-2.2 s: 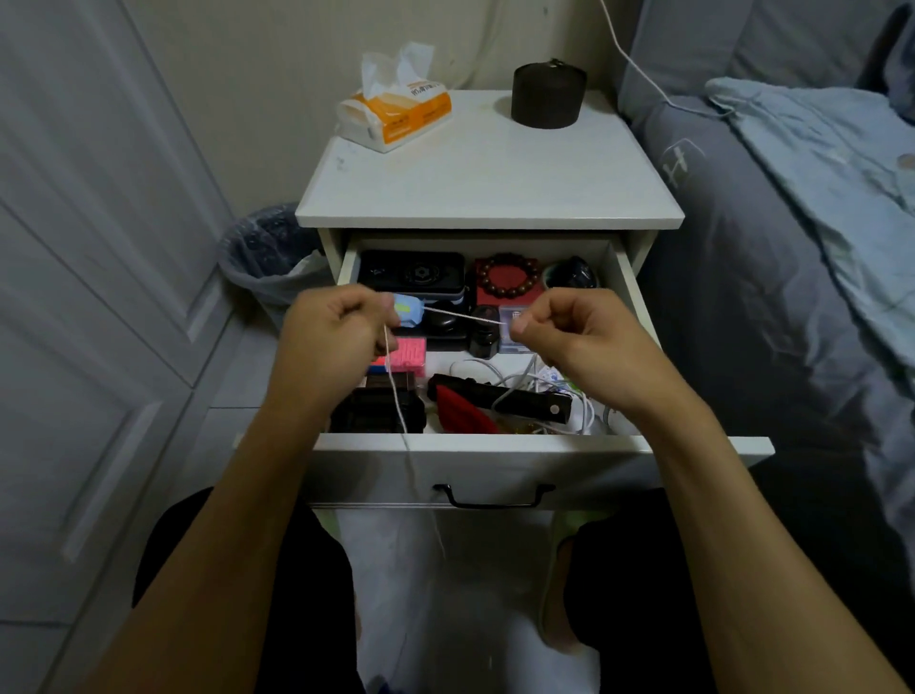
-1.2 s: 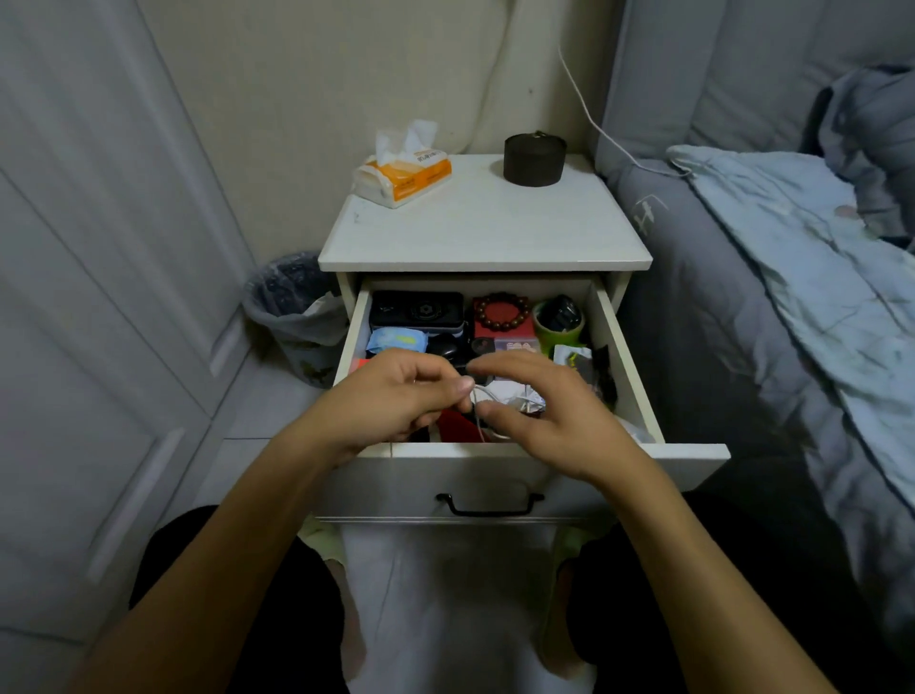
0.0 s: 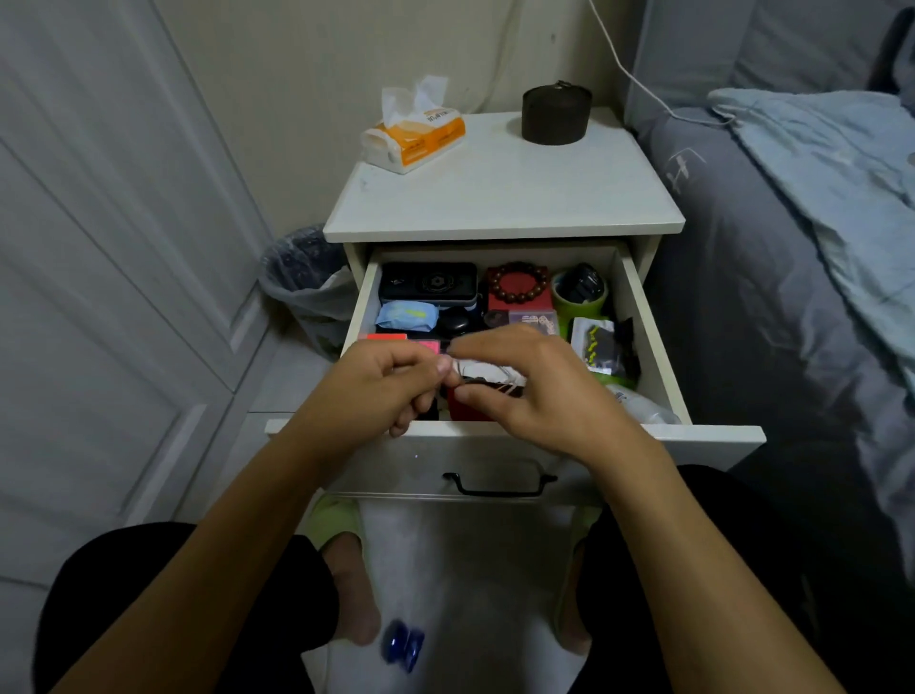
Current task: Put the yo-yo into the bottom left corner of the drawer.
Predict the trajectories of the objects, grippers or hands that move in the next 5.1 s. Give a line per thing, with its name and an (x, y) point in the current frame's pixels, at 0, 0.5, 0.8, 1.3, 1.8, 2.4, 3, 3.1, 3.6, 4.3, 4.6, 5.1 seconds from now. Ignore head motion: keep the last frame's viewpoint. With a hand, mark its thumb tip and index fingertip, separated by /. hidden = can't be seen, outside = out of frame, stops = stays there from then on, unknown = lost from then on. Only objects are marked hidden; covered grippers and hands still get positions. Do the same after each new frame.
blue yo-yo with string: (402, 645) (454, 515) (456, 517) (407, 639) (428, 561) (351, 655) (353, 554) (350, 544) (391, 327) (437, 335) (446, 323) (460, 303)
left hand: (446, 358)/(459, 384) (413, 394)/(428, 418) (437, 379)/(450, 403) (415, 412)/(430, 430) (414, 380)/(427, 404) (395, 371)/(412, 401) (418, 321)/(432, 354) (426, 296)/(437, 331) (407, 235)/(419, 259) (461, 270)/(473, 286) (471, 316)/(458, 312) (426, 308)/(451, 298)
right hand: (460, 387)/(450, 358) (521, 337)/(510, 324) (458, 388)/(453, 392) (523, 323)/(513, 330) (460, 346)/(448, 346) (422, 369)/(421, 383) (408, 346)/(396, 332) (419, 305)/(413, 320) (541, 239)/(536, 268) (475, 283)/(471, 304) (487, 265)/(477, 292) (535, 258)/(527, 272)

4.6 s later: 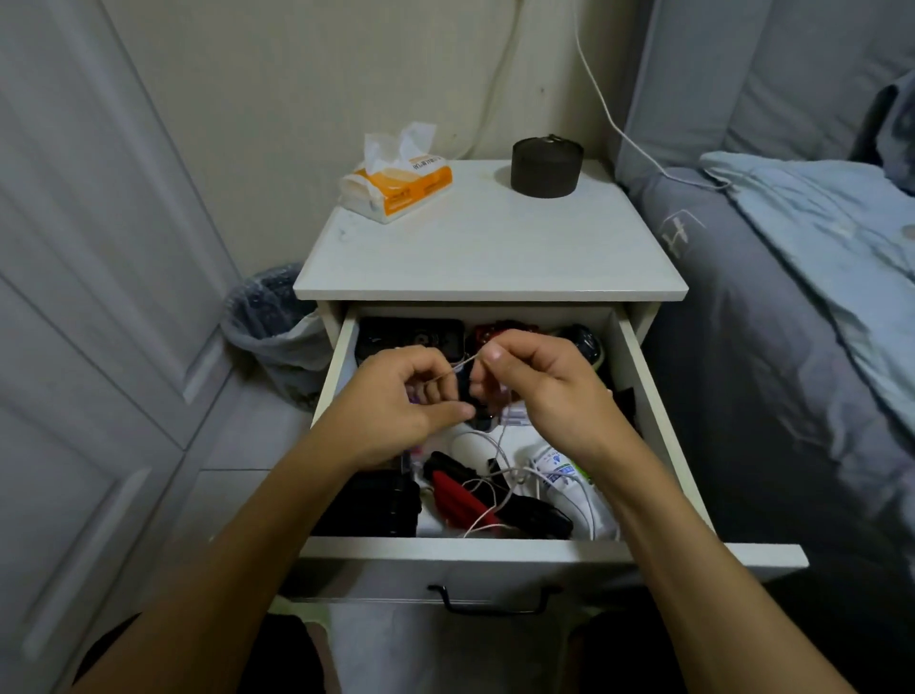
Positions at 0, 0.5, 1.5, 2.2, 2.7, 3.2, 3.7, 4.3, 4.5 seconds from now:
blue yo-yo with string: (437, 415) (454, 388) (462, 360) (454, 403) (460, 399) (456, 402) (463, 423) (445, 415) (457, 399)
left hand: (466, 402)/(451, 400) (412, 386)/(442, 377) (451, 363)/(458, 337) (437, 420)/(457, 363) (446, 420)/(453, 362) (442, 426)/(451, 366) (448, 439)/(455, 386) (441, 432)/(450, 378) (446, 433)/(449, 371)
right hand: (487, 349)/(476, 382) (542, 342)/(535, 363) (466, 368)/(476, 350) (499, 366)/(498, 397) (486, 373)/(486, 398) (486, 370)/(487, 399) (497, 351)/(490, 393) (484, 373)/(475, 413) (504, 370)/(502, 407)

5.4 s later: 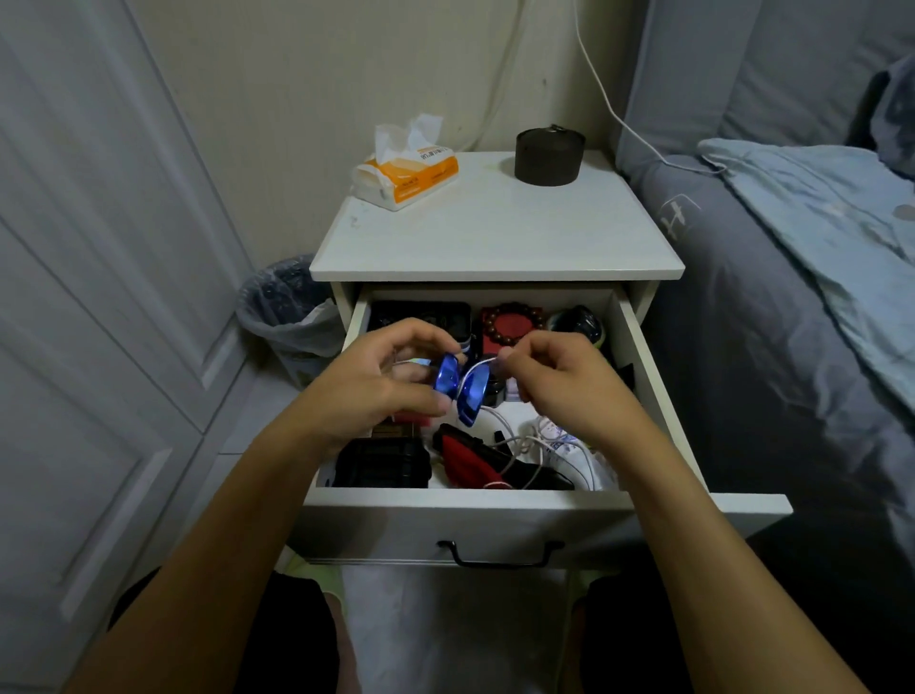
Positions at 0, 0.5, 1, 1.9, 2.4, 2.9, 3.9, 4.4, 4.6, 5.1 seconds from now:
blue yo-yo with string: (462, 386) (471, 380) (467, 381) (463, 345) (455, 342) (450, 369) (440, 339) (434, 347) (454, 378) (447, 340)
left hand: (448, 404)/(455, 354) (458, 399)/(463, 350) (452, 398)/(462, 347) (453, 375)/(455, 321) (445, 361)/(446, 318) (437, 380)/(446, 339) (431, 365)/(427, 314) (425, 377)/(425, 323) (435, 400)/(445, 347) (440, 373)/(436, 320)
right hand: (501, 349)/(501, 378) (503, 342)/(499, 366) (516, 326)/(509, 351) (478, 403)/(485, 424) (485, 361)/(480, 401) (487, 362)/(498, 388) (462, 366)/(469, 393) (444, 399)/(450, 424) (479, 331)/(475, 356) (471, 370)/(472, 397)

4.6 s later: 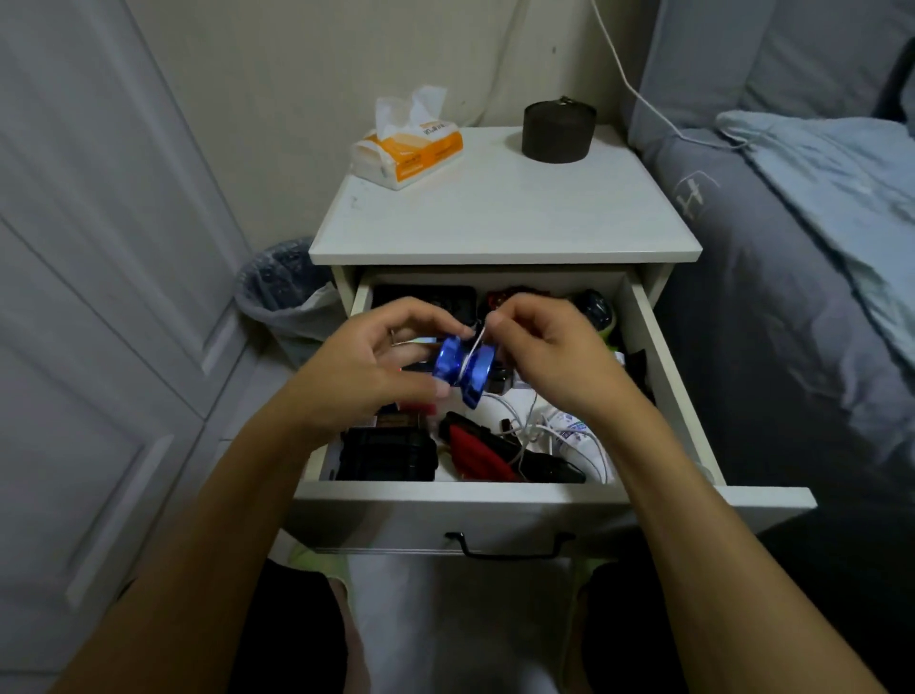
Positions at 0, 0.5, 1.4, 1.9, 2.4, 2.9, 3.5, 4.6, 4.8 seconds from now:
blue yo-yo with string: (463, 368) (456, 328) (452, 323) (465, 379) (460, 358) (447, 340) (457, 331) (483, 382) (481, 380)
left hand: (444, 391)/(454, 335) (449, 363)/(445, 307) (449, 353)/(446, 301) (452, 396)/(462, 343) (445, 391)/(452, 339) (437, 370)/(439, 318) (450, 347)/(442, 306) (479, 388)/(484, 342) (480, 388)/(484, 341)
right hand: (490, 318)/(486, 345) (481, 359)/(482, 387) (483, 367)/(479, 396) (487, 351)/(479, 376) (494, 335)/(487, 362) (485, 380)/(478, 402) (474, 373)/(481, 396) (506, 340)/(499, 364) (496, 365)/(495, 378)

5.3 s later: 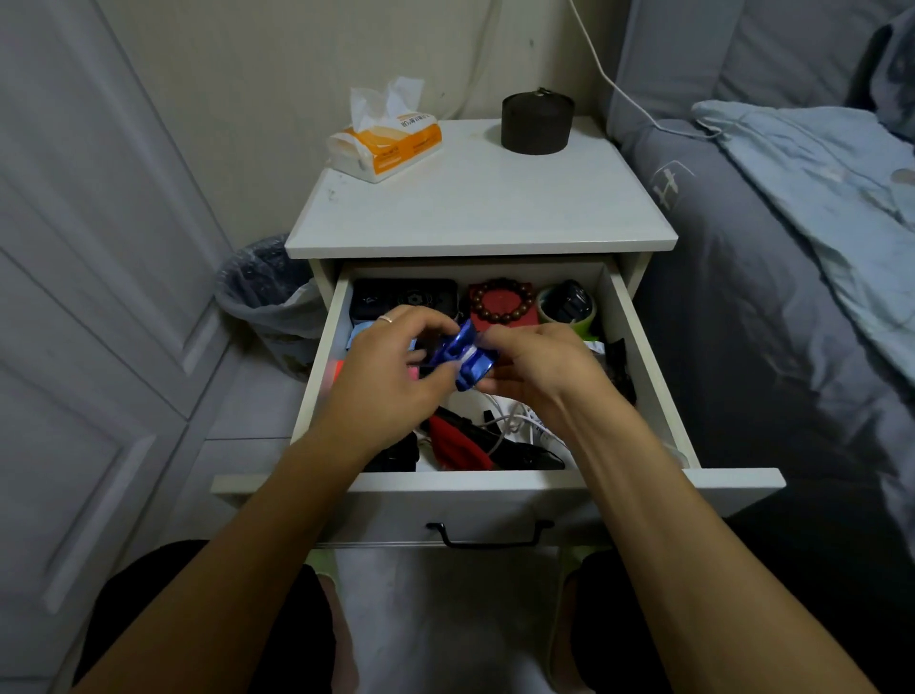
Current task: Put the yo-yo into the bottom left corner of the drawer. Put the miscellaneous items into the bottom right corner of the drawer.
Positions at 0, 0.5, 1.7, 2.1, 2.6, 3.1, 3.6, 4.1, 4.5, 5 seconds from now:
blue yo-yo with string: (465, 356) (461, 355) (470, 344) (457, 346) (421, 331) (425, 361) (441, 392) stops
white cable: (512, 418) (512, 418) (512, 418) (512, 418) (504, 437) (514, 466) (511, 458) (509, 456) (495, 450) (509, 460)
left hand: (454, 365)/(460, 326) (442, 366)/(447, 355) (445, 333)/(447, 325) (450, 339)/(445, 337) (404, 326)/(405, 328) (408, 345)/(417, 347) (426, 371)/(436, 371) (431, 366)/(437, 364) (432, 364)/(436, 362) (434, 366)/(436, 356)
right hand: (475, 344)/(471, 355) (497, 330)/(483, 353) (484, 354)/(482, 355) (475, 343)/(472, 343) (420, 390)/(418, 394) (445, 437)/(438, 439) (462, 420)/(477, 421) (485, 408)/(477, 393) (481, 414)/(476, 392) (487, 428)/(483, 423)

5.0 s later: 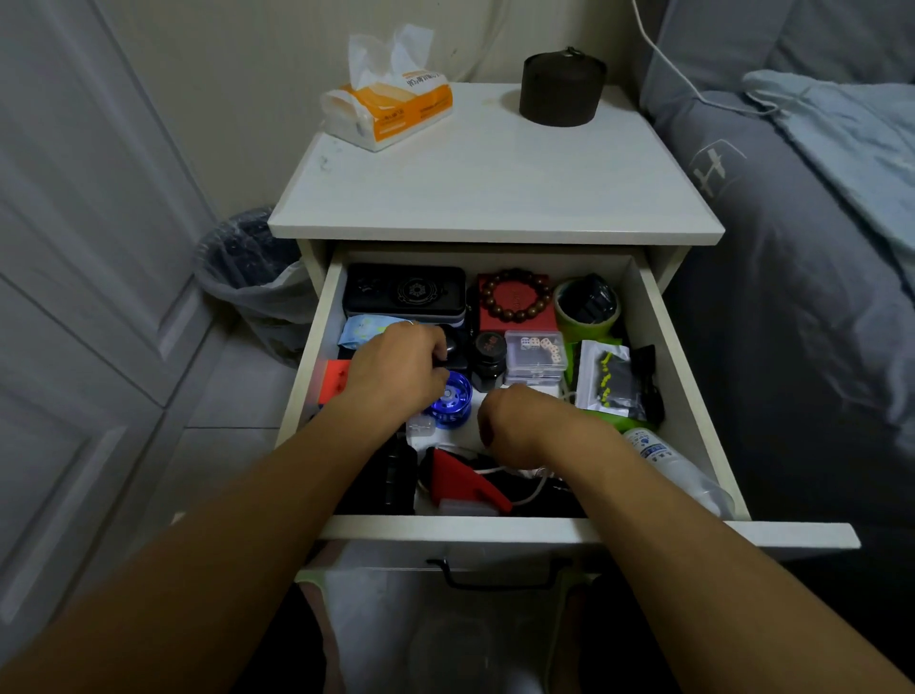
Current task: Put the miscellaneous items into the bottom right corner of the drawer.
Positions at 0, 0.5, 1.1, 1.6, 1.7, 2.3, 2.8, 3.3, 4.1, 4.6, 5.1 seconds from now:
blue yo-yo with string: (449, 398) (457, 391) hidden hidden hidden hidden hidden (465, 382) stops
red pouch with gold trim: (466, 482) (466, 482) (472, 462) (465, 374) (458, 365) (519, 363) (647, 350) (678, 374) stops
small white spray bottle: (594, 461) (594, 461) (594, 461) (594, 461) (594, 461) (594, 461) (594, 461) (573, 450) (547, 435) (596, 419) (578, 379)
white cable: (522, 478) (514, 459) (522, 462) (522, 457) (522, 457) (522, 457) (522, 457) (537, 450) (544, 455) (557, 450) (548, 464)
left hand: (440, 368)/(442, 356) (462, 399)/(469, 380) (485, 448)/(483, 448) (452, 341)/(466, 339) (443, 338)/(457, 335) (493, 348)/(485, 351) (544, 427)/(541, 425) (488, 486)/(507, 452) (518, 437)/(545, 413) (548, 439)/(572, 399) (604, 400)/(576, 355)
right hand: (498, 442)/(493, 434) (503, 415)/(505, 426) (547, 449)/(527, 434) (501, 424)/(513, 421) (493, 404)/(501, 400) (534, 364)/(533, 368) (596, 370)/(618, 358) (569, 446)/(556, 419) (584, 448)/(584, 450) (591, 436)/(585, 393) (625, 364)/(634, 354)

